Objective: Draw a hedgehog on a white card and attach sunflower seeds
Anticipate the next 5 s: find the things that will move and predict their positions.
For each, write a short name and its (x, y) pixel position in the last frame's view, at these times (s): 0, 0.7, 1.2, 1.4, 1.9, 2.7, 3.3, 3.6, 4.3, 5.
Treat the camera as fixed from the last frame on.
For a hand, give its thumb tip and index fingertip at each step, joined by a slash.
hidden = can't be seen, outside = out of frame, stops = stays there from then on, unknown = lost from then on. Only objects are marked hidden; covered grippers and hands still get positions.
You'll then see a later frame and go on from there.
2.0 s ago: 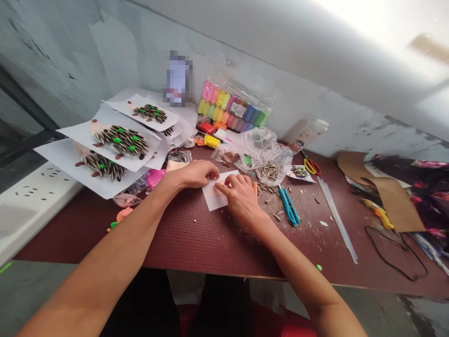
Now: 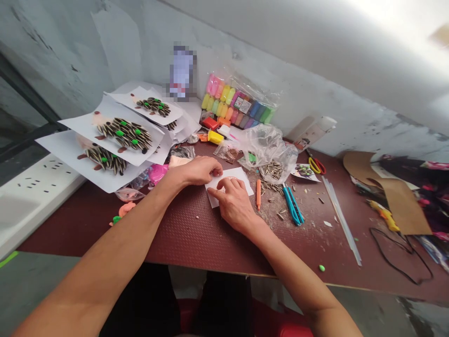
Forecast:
right hand: (217, 194)/(205, 192) (220, 196)/(209, 196) (218, 196)/(207, 193) (219, 195)/(206, 192) (218, 196)/(208, 193) (226, 191)/(214, 184) (234, 189)/(222, 182) (229, 191)/(218, 187) (226, 192)/(213, 187) (231, 190)/(219, 184)

